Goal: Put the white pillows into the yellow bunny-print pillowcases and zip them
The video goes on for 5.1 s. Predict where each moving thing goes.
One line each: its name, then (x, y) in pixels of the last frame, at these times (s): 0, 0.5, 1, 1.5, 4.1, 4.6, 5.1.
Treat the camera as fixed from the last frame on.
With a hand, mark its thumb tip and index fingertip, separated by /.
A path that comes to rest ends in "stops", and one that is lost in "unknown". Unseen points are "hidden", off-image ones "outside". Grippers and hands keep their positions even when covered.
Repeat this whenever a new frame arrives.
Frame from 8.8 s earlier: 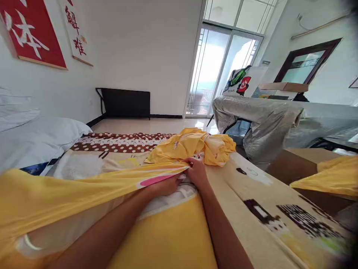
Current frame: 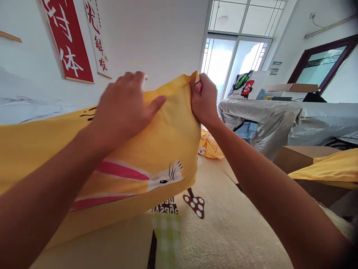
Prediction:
pillow in yellow bunny-print pillowcase: (106, 164) (125, 168) (134, 160) (124, 150) (118, 162) (114, 159) (116, 162)
left hand: (156, 99)/(141, 82) (186, 131)/(170, 134) (174, 118)/(164, 122) (159, 92)/(144, 100) unknown
right hand: (192, 80)/(192, 91) (198, 124)/(191, 124) (186, 159)/(183, 168) (184, 161)/(185, 168) (166, 179)/(165, 182) (181, 165)/(179, 165) (173, 176)/(172, 175)

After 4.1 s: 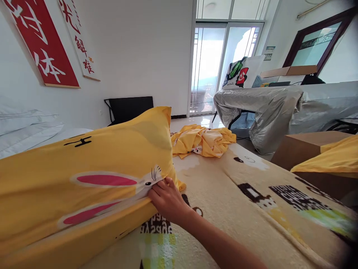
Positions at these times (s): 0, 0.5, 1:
right hand: (153, 195)/(153, 198) (173, 174)/(169, 174) (165, 187)/(163, 186)

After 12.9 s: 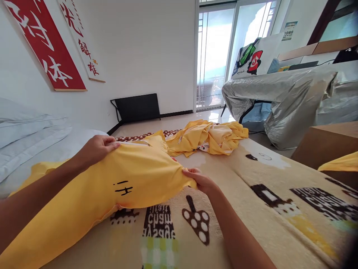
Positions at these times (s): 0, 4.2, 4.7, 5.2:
pillow in yellow bunny-print pillowcase: (103, 191) (131, 206) (136, 213) (142, 207)
left hand: (122, 145)/(118, 150) (59, 185)/(59, 200) (92, 178)/(102, 171) (100, 171)/(105, 169)
right hand: (181, 173)/(181, 176) (215, 164)/(221, 173) (180, 174)/(180, 170) (174, 172)/(180, 163)

